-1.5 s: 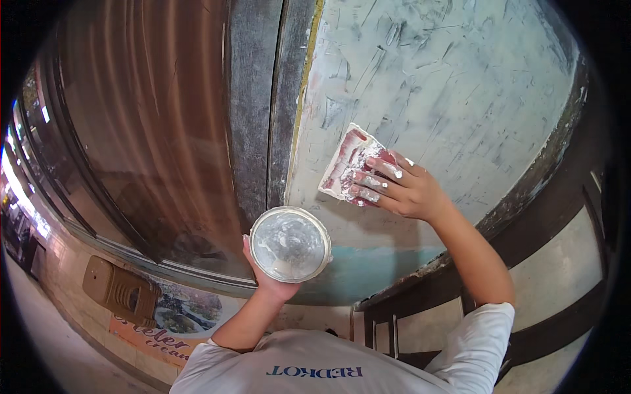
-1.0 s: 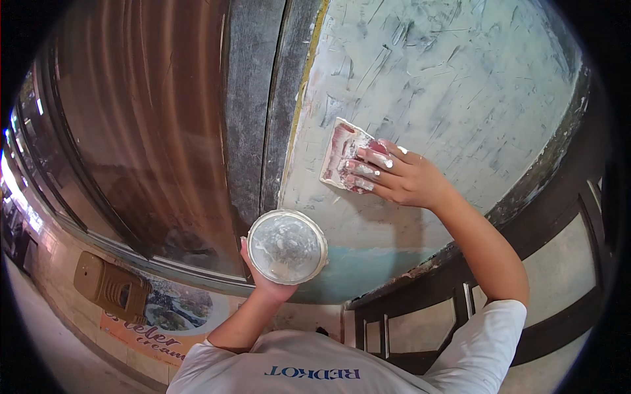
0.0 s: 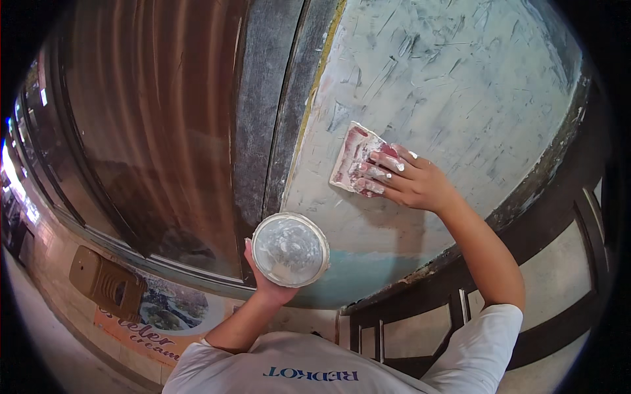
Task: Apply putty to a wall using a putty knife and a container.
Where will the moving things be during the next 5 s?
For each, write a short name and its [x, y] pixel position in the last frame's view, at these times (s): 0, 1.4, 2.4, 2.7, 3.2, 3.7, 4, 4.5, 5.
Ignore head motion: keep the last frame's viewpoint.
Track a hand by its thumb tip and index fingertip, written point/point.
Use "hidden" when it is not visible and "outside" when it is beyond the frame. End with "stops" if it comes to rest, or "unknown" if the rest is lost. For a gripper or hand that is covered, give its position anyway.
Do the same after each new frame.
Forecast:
red putty scraper: [363, 160] [423, 78] [424, 70] [449, 71] [461, 78] [431, 284] [451, 309] [435, 330] [404, 331]
round putty container: [290, 250] hidden [303, 260] [306, 265] [312, 270] [372, 301] [417, 317] [421, 338] [394, 337]
right hand: [396, 186]/[375, 178] [451, 110]/[430, 97] [456, 105]/[436, 88] [469, 104]/[454, 86] [478, 114]/[466, 93] [444, 285]/[450, 265] [462, 303]/[468, 284] [446, 322]/[447, 306] [418, 323]/[415, 306]

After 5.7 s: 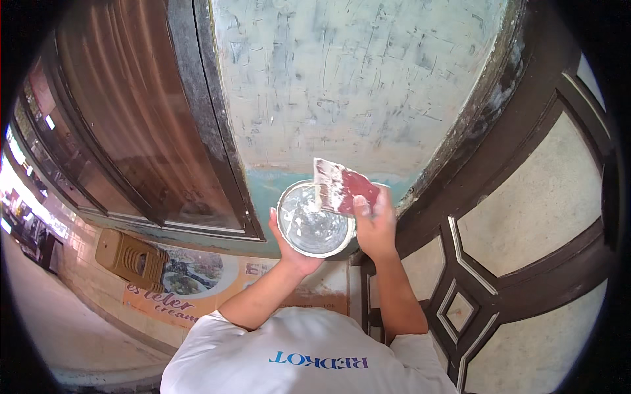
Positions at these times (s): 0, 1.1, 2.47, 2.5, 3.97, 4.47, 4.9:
red putty scraper: [345, 189] [291, 151] [203, 15] [203, 13] outside outside outside
round putty container: [315, 219] [265, 172] [193, 132] [193, 132] [186, 140] stops
left hand: [268, 209]/[309, 194] [223, 171]/[257, 154] [165, 135]/[194, 115] [165, 135]/[194, 115] [159, 143]/[187, 122] unknown
right hand: [364, 196]/[367, 187] [317, 143]/[312, 146] outside outside outside outside outside

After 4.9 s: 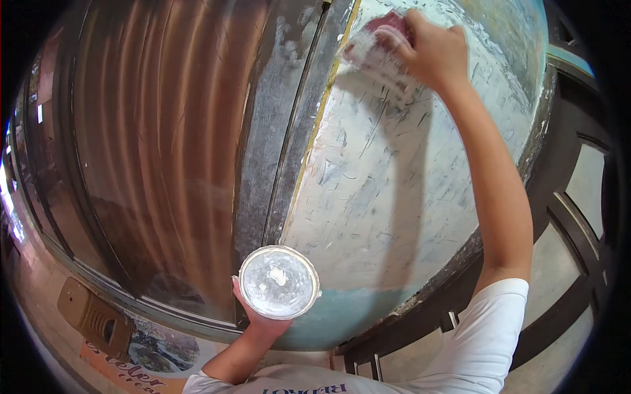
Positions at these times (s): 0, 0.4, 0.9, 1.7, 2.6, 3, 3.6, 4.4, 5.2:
red putty scraper: [381, 49] [396, 31] [400, 27] outside [406, 1] [409, 5] [428, 4] [404, 22] [398, 25]
round putty container: [279, 283] [279, 289] [275, 288] [270, 287] [283, 279] [281, 288] [273, 326] [275, 322] [298, 315]
right hand: [389, 27]/[415, 24] [404, 6]/[430, 10] [406, 6]/[415, 3] outside [411, 19]/[398, 1] [411, 22]/[403, 10] [453, 28]/[442, 11] [406, 52]/[393, 30] [394, 49]/[382, 29]

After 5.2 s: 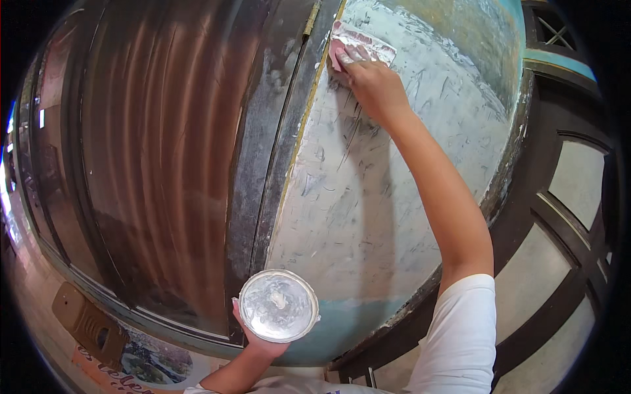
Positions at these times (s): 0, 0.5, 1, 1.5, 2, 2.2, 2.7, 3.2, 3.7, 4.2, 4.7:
red putty scraper: [358, 50] [369, 46] [359, 36] outside outside [376, 17] [399, 32] [368, 51] [397, 19] [412, 38] [416, 76]
round putty container: [278, 305] [269, 296] [248, 273] [246, 255] [244, 257] [254, 268] [280, 279] [279, 283] [278, 282] [278, 285] [286, 291]
left hand: [230, 298]/[273, 277] [222, 290]/[265, 270] [208, 271]/[246, 251] [200, 251]/[238, 231] [199, 255]/[239, 233] [208, 265]/[247, 245] [229, 282]/[269, 251] [227, 284]/[269, 253] [223, 283]/[263, 252] [224, 287]/[267, 256] unknown
right hand: [355, 72]/[344, 55] [383, 33]/[388, 26] [362, 7]/[378, 16] outside outside outside [398, 14]/[418, 16] [375, 30]/[392, 30] [404, 6]/[412, 7] [410, 19]/[422, 22] [419, 57]/[430, 61]

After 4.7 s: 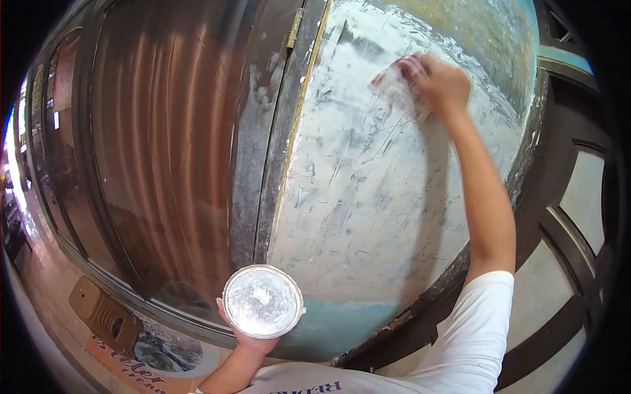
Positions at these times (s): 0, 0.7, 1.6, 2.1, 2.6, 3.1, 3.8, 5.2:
red putty scraper: [402, 87] [449, 73] [364, 320] [369, 318] [362, 298] [356, 250] [410, 169] [417, 151]
round putty container: [263, 301] [273, 308] [347, 321] [353, 331] [333, 309] [309, 265] [324, 260] hidden
right hand: [404, 66]/[420, 68] [451, 53]/[468, 60] [370, 316]/[370, 309] [378, 309]/[379, 305] [374, 295]/[373, 290] [365, 257]/[364, 246] [415, 188]/[410, 175] [429, 165]/[420, 156]

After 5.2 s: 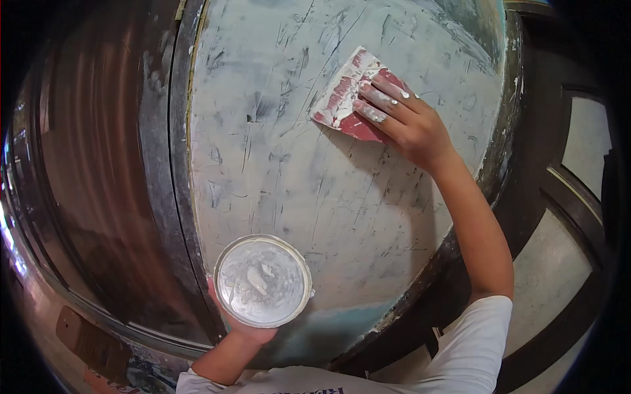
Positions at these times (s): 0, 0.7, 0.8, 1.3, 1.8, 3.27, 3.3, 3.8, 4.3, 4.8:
red putty scraper: [358, 98] [375, 47] [371, 37] [371, 47] [346, 67] [346, 48] [345, 55] [316, 90] [354, 109] [313, 274]
round putty container: hidden [259, 286] [260, 283] [259, 287] [248, 293] [198, 308] [199, 309] [190, 300] [195, 303] [226, 324]
right hand: [382, 119]/[363, 105] [393, 64]/[375, 46] [397, 56]/[377, 38] [395, 66]/[379, 47] [374, 85]/[354, 72] [361, 74]/[372, 76] [357, 78]/[364, 81] [341, 97]/[340, 102] [370, 111]/[366, 117] [338, 272]/[344, 255]

